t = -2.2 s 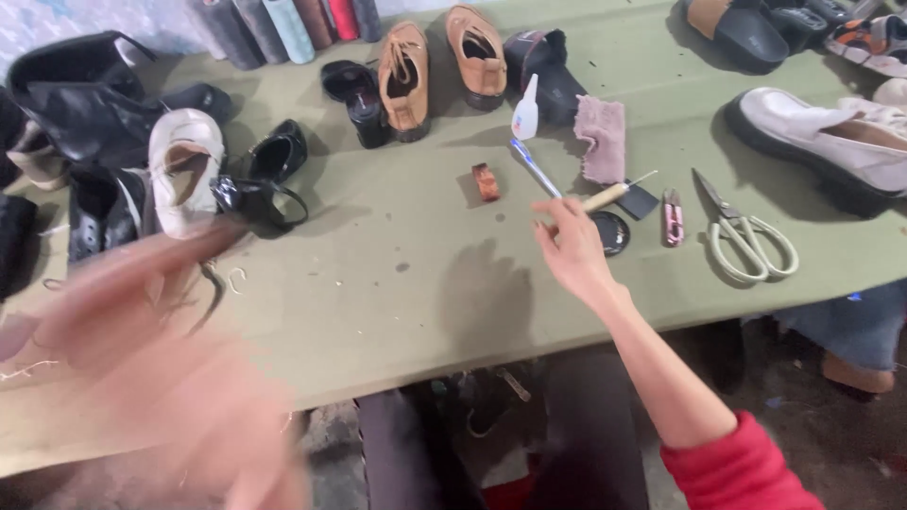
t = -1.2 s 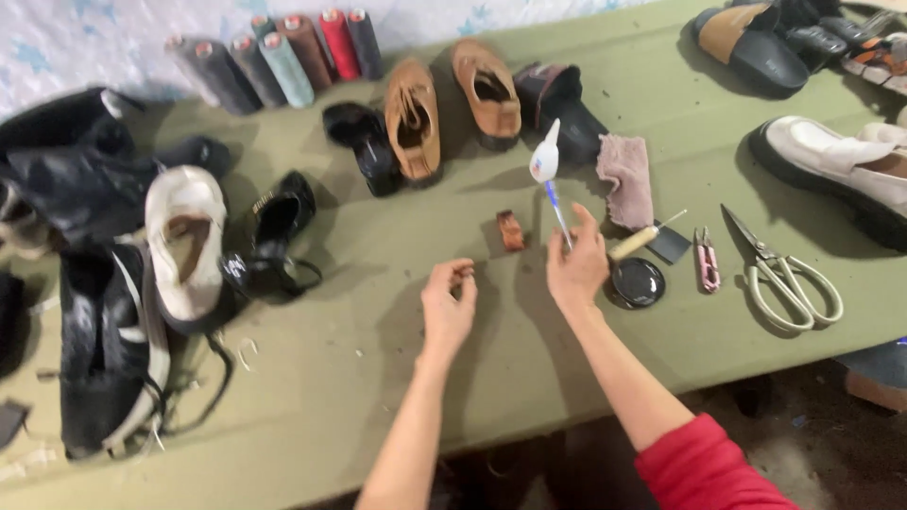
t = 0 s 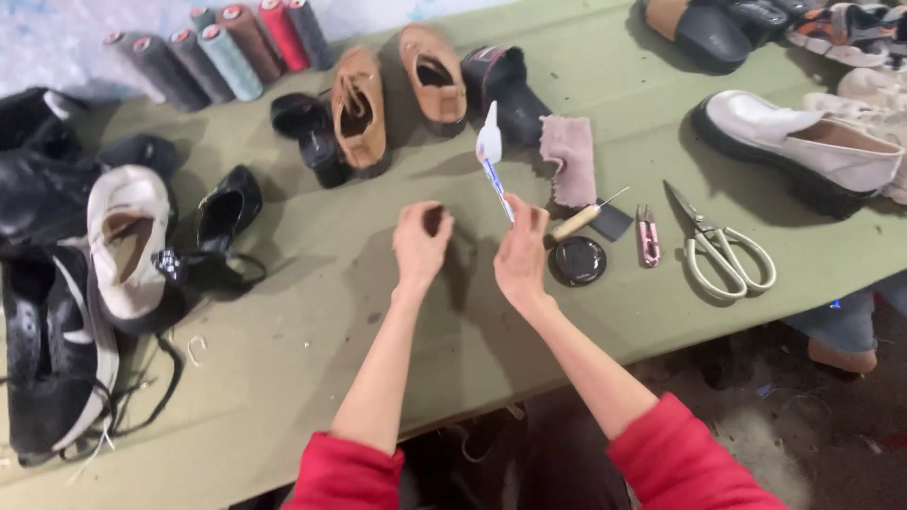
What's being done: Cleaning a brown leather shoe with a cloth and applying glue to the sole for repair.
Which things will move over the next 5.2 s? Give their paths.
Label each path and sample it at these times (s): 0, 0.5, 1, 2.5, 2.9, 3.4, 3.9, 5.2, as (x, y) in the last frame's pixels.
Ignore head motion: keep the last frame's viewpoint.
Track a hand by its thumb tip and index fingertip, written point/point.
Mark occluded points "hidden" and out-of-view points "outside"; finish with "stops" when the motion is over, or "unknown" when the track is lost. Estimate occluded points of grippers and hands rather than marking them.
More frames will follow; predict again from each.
blue and white pen: (499, 191) (638, 145) (649, 158) stops
small orange-brown block: (438, 220) (487, 198) (533, 178) stops
glossy black ankle-strap heel: (213, 238) (213, 238) (213, 238) (213, 238) (213, 246) (178, 268) (231, 239) (225, 182)
white loafer with loose thread: (130, 245) (130, 245) (130, 245) (130, 245) (130, 245) (130, 245) (130, 245) (114, 233)
left hand: (450, 217)/(439, 205) (561, 162)/(506, 140) (317, 286)/(305, 271) (230, 285)/(117, 281) (236, 294)/(163, 273) (189, 305)/(120, 306) (223, 271)/(175, 277) (149, 289)/(73, 273)
right hand: (525, 233)/(516, 193) (641, 178)/(645, 152) (572, 190)/(580, 176) (477, 304)/(468, 297) stops

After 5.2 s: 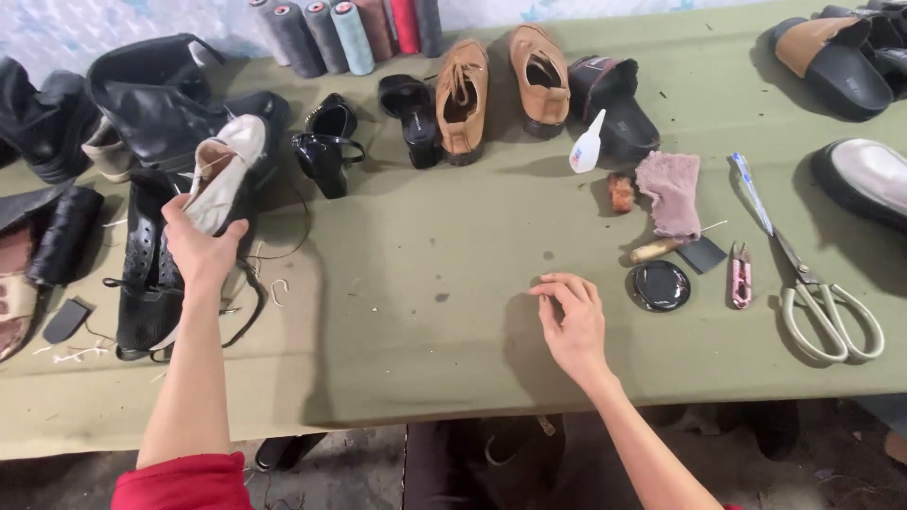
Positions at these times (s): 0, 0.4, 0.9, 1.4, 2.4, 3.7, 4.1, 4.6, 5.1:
pink cloth: (670, 193) (670, 193) (670, 193) (670, 193) (670, 193) (651, 179) (455, 223) (456, 216) (515, 184)
white loafer with loose thread: (227, 174) (243, 173) (237, 198) stops
brown leather lace-up shoe: (462, 99) (462, 99) (462, 99) (462, 99) (465, 87) (485, 228) (468, 215) (464, 228) (453, 239)
left hand: (248, 229)/(192, 201) (273, 225)/(216, 180) (445, 131)/(395, 120) (426, 133)/(391, 130) (479, 131)/(473, 127) (449, 250)/(446, 232) (418, 222)/(425, 241) (406, 247)/(419, 241) (401, 247)/(413, 242)
right hand: (544, 301)/(535, 298) (544, 303)/(535, 300) (551, 294)/(541, 289) (553, 292)/(541, 287) (549, 290)/(539, 287) (676, 181)/(670, 157) (470, 242)/(452, 229) (447, 222)/(462, 219) (514, 197)/(507, 177)

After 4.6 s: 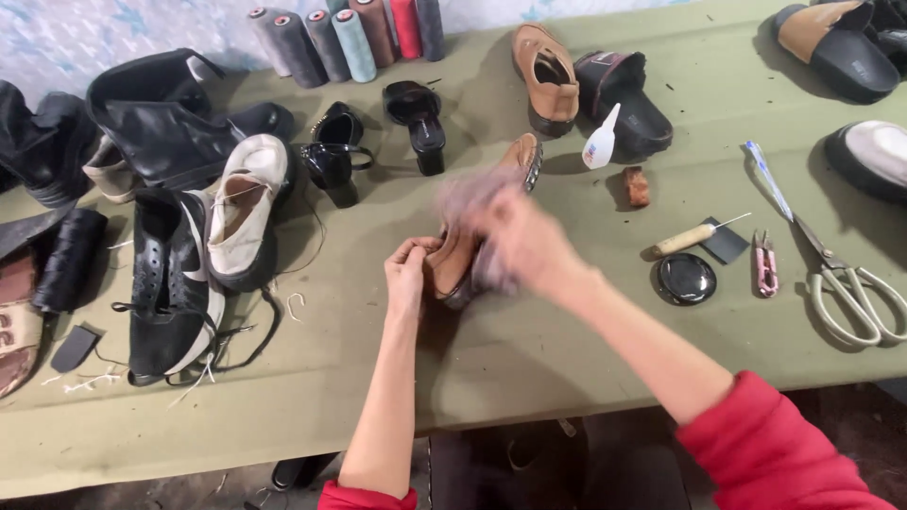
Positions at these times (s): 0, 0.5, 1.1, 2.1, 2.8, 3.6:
pink cloth: (479, 213) (532, 178) (513, 186) (556, 203) (554, 226) (457, 203)
brown leather lace-up shoe: (479, 227) (469, 238) (468, 246) (484, 249) (479, 252) (493, 209)
left hand: (423, 248)/(435, 242) (419, 248)/(431, 243) (426, 248)/(430, 231) (426, 253)/(423, 224) (447, 297)/(430, 232) (423, 240)/(440, 224)
right hand: (473, 219)/(486, 215) (534, 191)/(526, 172) (508, 197)/(505, 191) (529, 224)/(511, 204) (569, 217)/(557, 195) (452, 256)/(427, 232)

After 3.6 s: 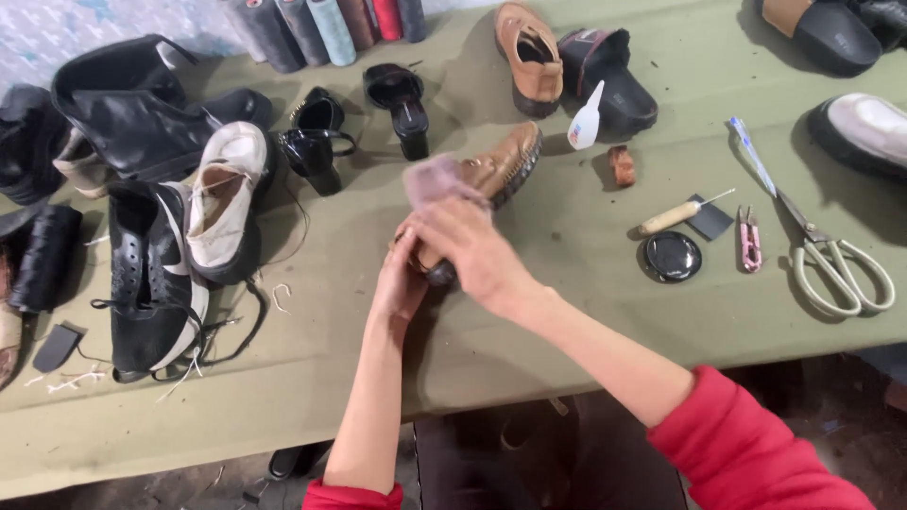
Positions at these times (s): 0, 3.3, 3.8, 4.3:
pink cloth: (439, 184) (523, 164) stops
brown leather lace-up shoe: (479, 191) (446, 123) stops
left hand: (410, 225)/(427, 209) (817, 48)/(850, 72) (654, 44)/(617, 44) (334, 9)/(337, 7)
right hand: (439, 240)/(412, 217) outside outside (304, 397)/(204, 367)

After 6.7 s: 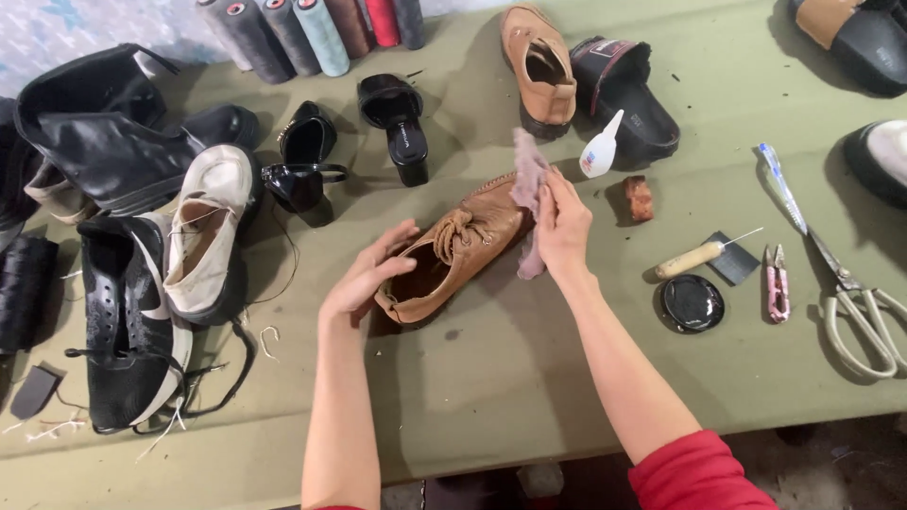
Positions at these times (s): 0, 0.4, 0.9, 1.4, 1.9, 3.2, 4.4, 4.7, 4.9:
pink cloth: (529, 195) (545, 210) (512, 136) (519, 161) (452, 193) (502, 155) (419, 181) (369, 236) (432, 191)
brown leather lace-up shoe: (456, 246) (466, 248) (463, 218) (450, 222) (422, 227) (439, 236) (434, 209) (430, 195) (412, 216)
left hand: (418, 267)/(412, 223) (406, 249)/(419, 229) (427, 261)/(420, 206) (424, 269)/(388, 205) (418, 262)/(356, 221) (409, 249)/(399, 231) (383, 218)/(411, 228) (375, 222)/(407, 226) (364, 230)/(404, 226)
right hand: (545, 189)/(536, 178) (555, 203)/(557, 175) (512, 180)/(512, 152) (532, 188)/(523, 157) (479, 225)/(463, 202) (521, 183)/(506, 165) (468, 224)/(445, 199) (407, 291)/(384, 263) (466, 225)/(447, 196)

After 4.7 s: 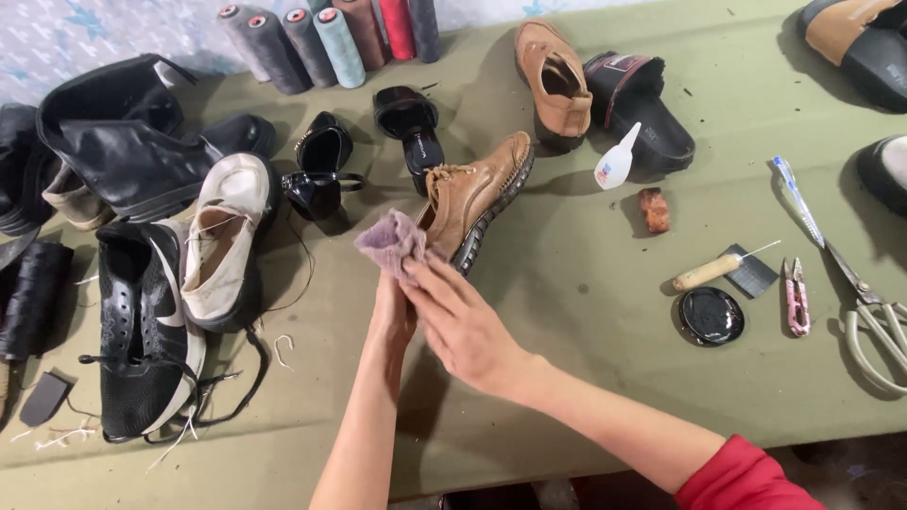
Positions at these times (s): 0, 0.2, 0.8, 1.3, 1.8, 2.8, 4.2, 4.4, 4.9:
pink cloth: (397, 244) (461, 199) (503, 190) (501, 182) (515, 169) (507, 202) (553, 188) (383, 245) (393, 228)
brown leather lace-up shoe: (469, 203) (453, 222) (464, 229) (463, 241) (462, 235) (478, 249) (461, 245) (451, 241) (442, 239)
left hand: (397, 229)/(426, 234) (386, 238)/(423, 234) (430, 242)/(425, 231) (436, 259)/(426, 236) (432, 290)/(421, 211) (453, 288)/(426, 226) (428, 277)/(350, 236) (424, 274)/(329, 250) (413, 278)/(359, 239)
right hand: (429, 300)/(406, 271) (488, 234)/(469, 205) (515, 202)/(512, 178) (499, 172)/(501, 174) (528, 167)/(511, 146) (515, 203)/(497, 179) (574, 205)/(563, 173) (450, 269)/(418, 241) (450, 242)/(420, 222)

